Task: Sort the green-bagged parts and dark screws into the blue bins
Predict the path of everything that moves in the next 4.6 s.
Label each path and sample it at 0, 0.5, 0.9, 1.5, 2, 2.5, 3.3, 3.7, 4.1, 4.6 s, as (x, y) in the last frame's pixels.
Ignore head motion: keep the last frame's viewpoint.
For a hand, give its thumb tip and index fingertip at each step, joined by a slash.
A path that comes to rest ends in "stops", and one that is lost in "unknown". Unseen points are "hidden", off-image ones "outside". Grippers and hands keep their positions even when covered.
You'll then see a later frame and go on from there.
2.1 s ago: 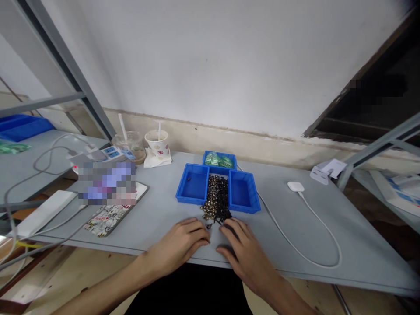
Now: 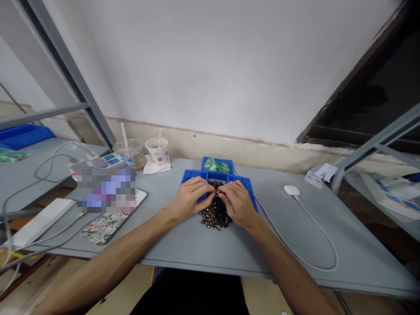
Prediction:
right hand: (220, 193)/(216, 192) (220, 193)/(216, 193) (218, 194)/(215, 198) (218, 194)/(215, 193) (216, 195)/(213, 197) (219, 195)/(216, 194) (217, 195)/(213, 198) (218, 193)/(216, 198) (217, 195)/(211, 194) (216, 195)/(218, 206)

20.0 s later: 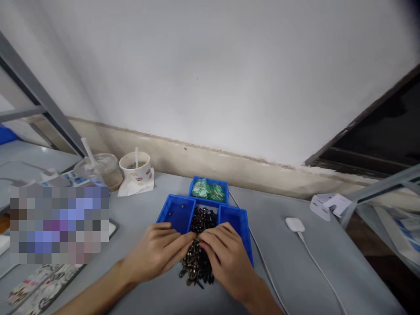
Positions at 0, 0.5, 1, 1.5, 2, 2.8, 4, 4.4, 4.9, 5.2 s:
left hand: (187, 243)/(194, 235) (189, 243)/(196, 235) (188, 243)/(196, 235) (190, 244)/(197, 236) (188, 244)/(196, 237) (190, 239)/(199, 234) (192, 244)/(194, 239) (193, 245)/(195, 240) (194, 250)/(197, 243) (194, 251)/(197, 244)
right hand: (204, 239)/(197, 242) (204, 239)/(199, 242) (206, 239)/(199, 244) (205, 240)/(199, 244) (204, 242)/(199, 250) (207, 239)/(199, 243) (203, 245)/(198, 241) (202, 247)/(198, 244) (204, 250)/(201, 251) (205, 250)/(199, 249)

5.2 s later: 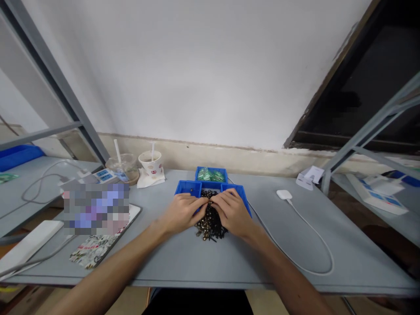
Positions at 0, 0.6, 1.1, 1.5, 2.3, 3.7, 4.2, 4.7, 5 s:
dark screw: hidden hidden hidden hidden hidden hidden (206, 219) (211, 199) (209, 204)
left hand: (206, 204)/(208, 203) (205, 204)/(207, 204) (206, 205)/(208, 204) (205, 206)/(208, 205) (205, 205)/(207, 204) (192, 185)/(191, 188) (199, 194)/(200, 195) (205, 204)/(206, 200) (207, 211)/(208, 205)
right hand: (215, 203)/(210, 204) (213, 203)/(209, 202) (213, 203)/(211, 206) (213, 204)/(209, 205) (212, 204)/(207, 205) (212, 219)/(210, 223) (212, 219)/(210, 224) (215, 200)/(213, 205) (215, 203)/(209, 207)

